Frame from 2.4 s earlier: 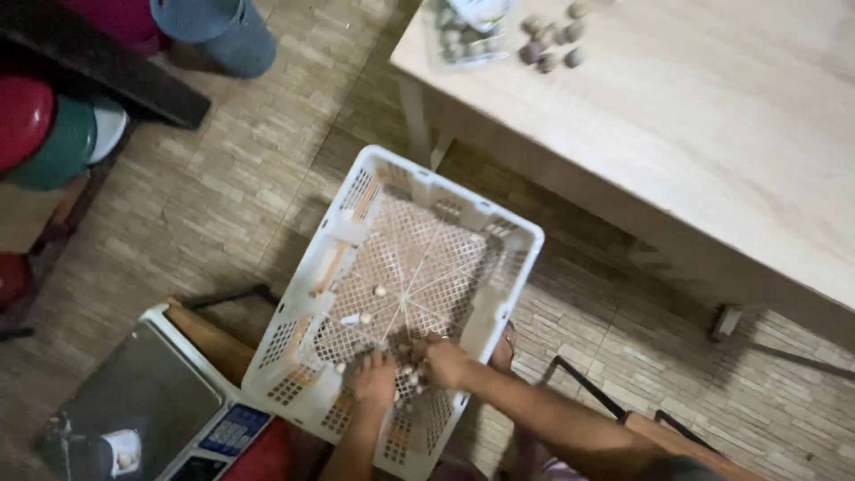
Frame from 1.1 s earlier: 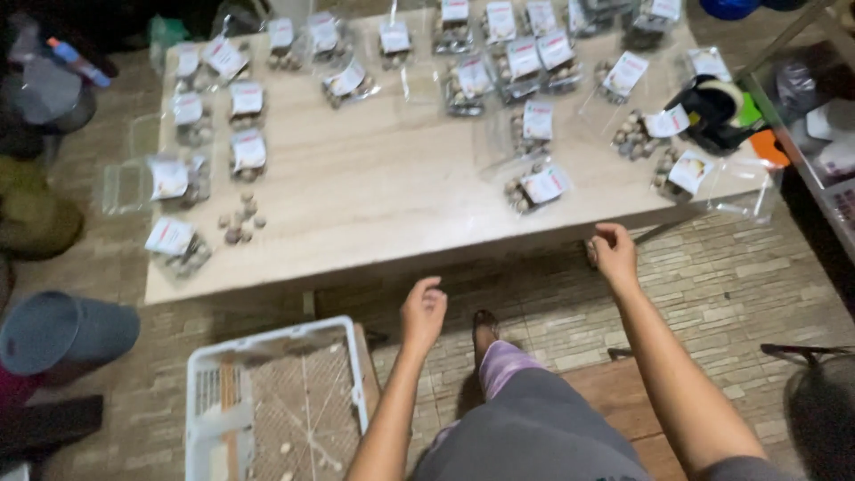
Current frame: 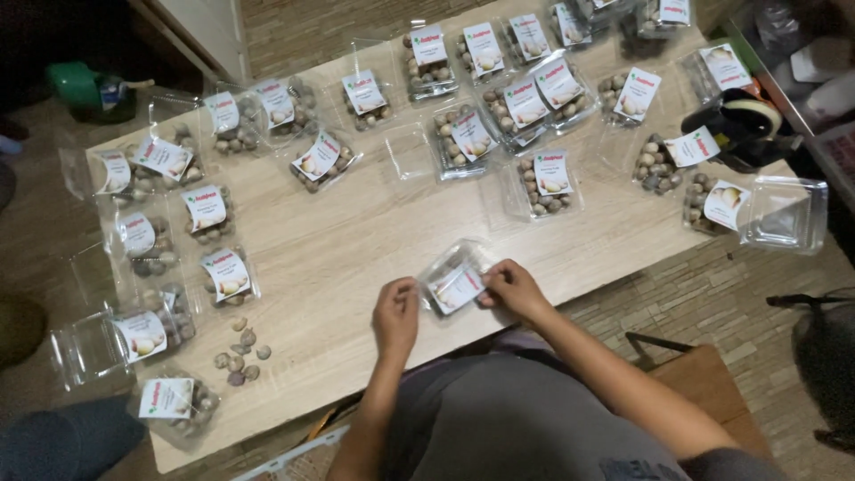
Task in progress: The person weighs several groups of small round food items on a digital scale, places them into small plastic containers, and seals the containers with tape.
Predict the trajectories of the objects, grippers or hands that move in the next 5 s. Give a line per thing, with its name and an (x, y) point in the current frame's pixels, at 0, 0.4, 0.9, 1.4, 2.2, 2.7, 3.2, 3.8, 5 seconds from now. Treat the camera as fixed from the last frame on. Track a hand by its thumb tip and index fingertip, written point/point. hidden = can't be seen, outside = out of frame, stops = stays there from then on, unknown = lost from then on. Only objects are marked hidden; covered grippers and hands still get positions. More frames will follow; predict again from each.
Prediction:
clear labeled clamshell container of garlic: (456, 281) (377, 280) stops
black tape dispenser: (743, 130) (743, 130) (748, 125) (748, 126) (709, 209) (485, 268) (470, 245) (453, 231) (454, 237)
left hand: (412, 294)/(413, 282) (326, 303)/(334, 285) unknown
right hand: (479, 281)/(483, 277) (435, 281)/(433, 270) (801, 150)/(832, 120) (783, 155)/(789, 140) (775, 240)/(773, 208) (515, 300)/(522, 275) (506, 262)/(512, 257) (476, 257)/(491, 245) (384, 266)/(376, 254)

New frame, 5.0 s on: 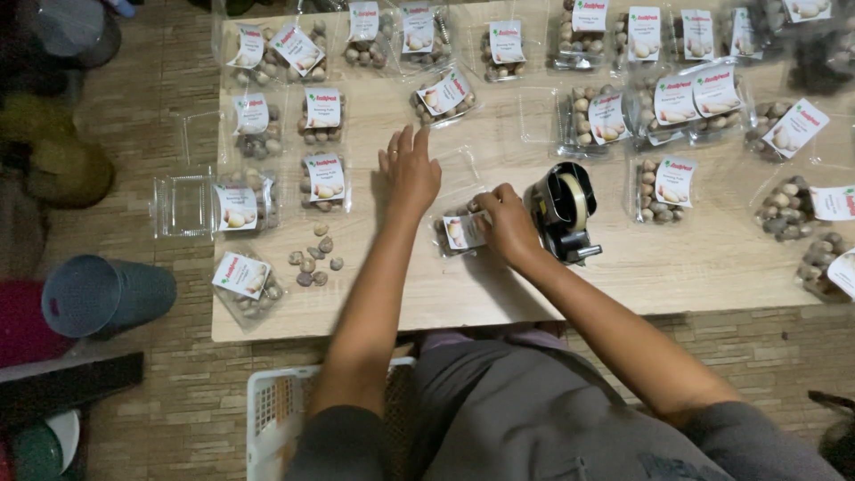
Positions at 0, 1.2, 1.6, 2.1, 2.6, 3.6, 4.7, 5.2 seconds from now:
left hand: (434, 163)/(426, 131) (471, 239)/(478, 220) (510, 236)/(509, 226) (572, 264)/(568, 250) (577, 260)/(571, 245) (586, 202)/(589, 191) (584, 256)/(581, 264) (599, 258)/(596, 255)
right hand: (480, 218)/(477, 204) (525, 277)/(519, 273) (612, 248)/(602, 244) (570, 236)/(572, 241) (590, 285)/(588, 295) (597, 299)/(590, 302) (584, 286)/(577, 290) (593, 291)/(586, 296)

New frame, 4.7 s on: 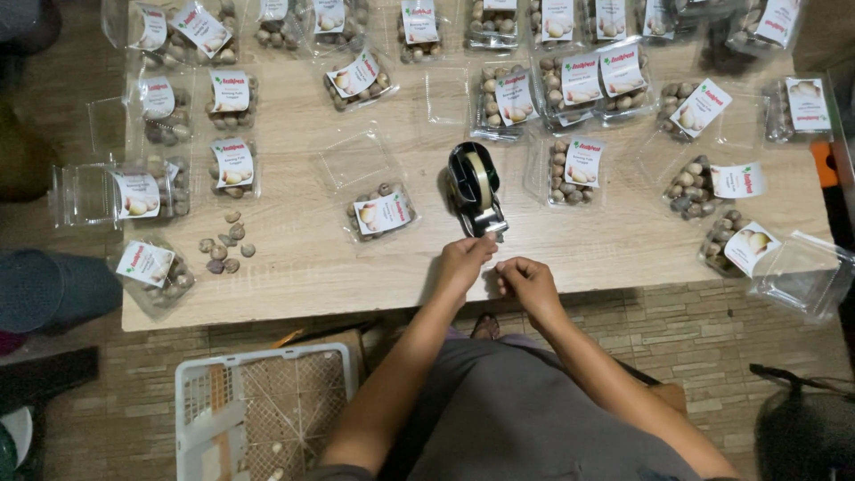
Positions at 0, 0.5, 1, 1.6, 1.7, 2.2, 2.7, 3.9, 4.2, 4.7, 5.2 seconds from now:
left hand: (494, 236)/(495, 244) (503, 237)/(504, 234) (492, 246)/(493, 244) (420, 230)/(412, 212) (394, 204)/(391, 188) (373, 165)/(382, 160) (399, 216)/(398, 193) (407, 179)/(401, 185) (400, 176)/(403, 183) stops
right hand: (501, 266)/(495, 270) (509, 271)/(502, 276) (502, 281)/(495, 285) (459, 249)/(455, 256) (454, 235)/(450, 242) (444, 211)/(442, 222) (438, 209)/(434, 221) (431, 173)/(425, 186) (428, 173)/(422, 187) (422, 180)/(419, 193) (419, 168)/(418, 180)

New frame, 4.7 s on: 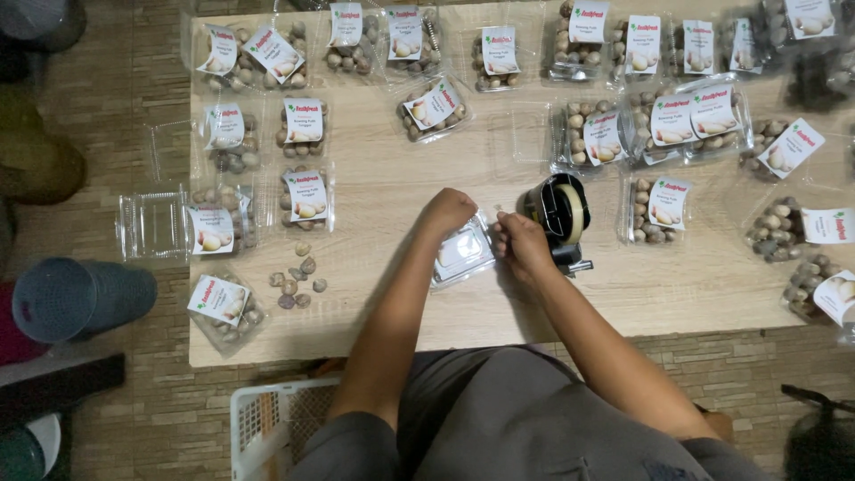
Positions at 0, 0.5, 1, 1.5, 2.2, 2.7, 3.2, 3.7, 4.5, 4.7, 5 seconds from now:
right hand: (499, 212)/(496, 226) (497, 201)/(497, 213) (498, 213)/(498, 225) (495, 224)/(499, 238) (496, 223)/(502, 239) (501, 220)/(505, 237) (502, 210)/(501, 226) (512, 216)/(511, 229) (507, 221)/(512, 235) stops

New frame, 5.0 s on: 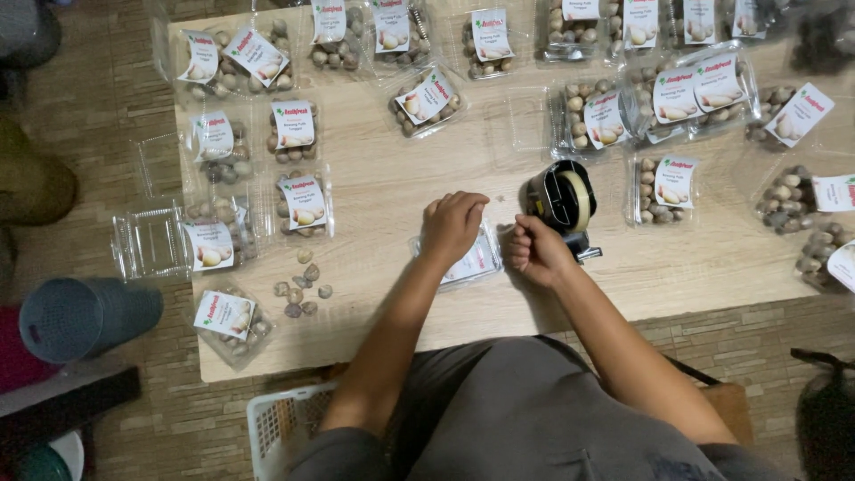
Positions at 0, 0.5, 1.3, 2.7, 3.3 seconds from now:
left hand: (480, 205)/(487, 201) (511, 218)/(522, 226) (560, 272)/(562, 259) (506, 204)/(514, 171) (474, 236)/(470, 211)
right hand: (514, 215)/(518, 231) (525, 224)/(530, 239) (592, 284)/(589, 287) (626, 267)/(621, 263) (587, 273)/(586, 269)

